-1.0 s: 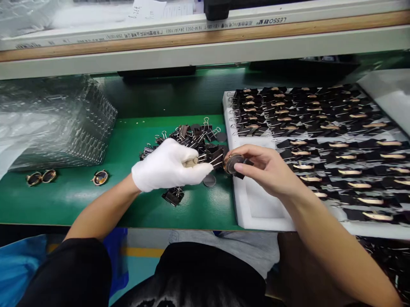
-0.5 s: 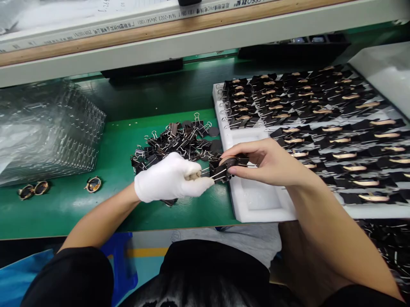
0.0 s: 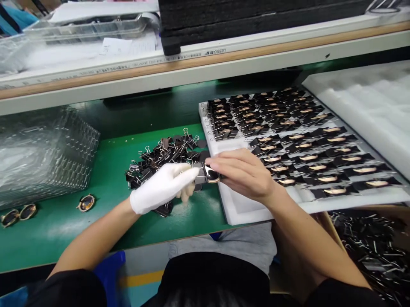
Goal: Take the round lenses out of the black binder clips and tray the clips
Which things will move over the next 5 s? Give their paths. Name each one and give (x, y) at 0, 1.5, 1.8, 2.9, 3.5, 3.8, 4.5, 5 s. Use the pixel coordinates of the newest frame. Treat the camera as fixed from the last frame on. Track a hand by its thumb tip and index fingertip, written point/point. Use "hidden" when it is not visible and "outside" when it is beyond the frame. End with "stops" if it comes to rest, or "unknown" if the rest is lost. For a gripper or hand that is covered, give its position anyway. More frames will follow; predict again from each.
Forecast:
gold-rimmed round lens with black pads: (212, 173) (282, 185) (283, 186) (284, 185) (300, 204) stops
black binder clip: (200, 175) (270, 186) (272, 188) (273, 186) hidden hidden hidden hidden
gold-rimmed round lens: (86, 203) (86, 203) (86, 203) (86, 203) (86, 203) (86, 203) (101, 193) (189, 161)
round black pad: hidden hidden hidden hidden (200, 195) (197, 193) (188, 188) (190, 166)
left hand: (217, 168)/(210, 190) (220, 198)/(226, 185) (216, 200)/(223, 186) (210, 199)/(217, 185) (52, 198)/(65, 180) (99, 212)/(87, 205) (123, 180)/(121, 175) (202, 155)/(209, 149)
right hand: (233, 179)/(226, 165) (310, 196)/(308, 191) (312, 194)/(308, 190) (312, 199)/(311, 186) (216, 190)/(217, 187) (214, 191)/(212, 188) (199, 185)/(201, 174) (200, 164)/(205, 153)

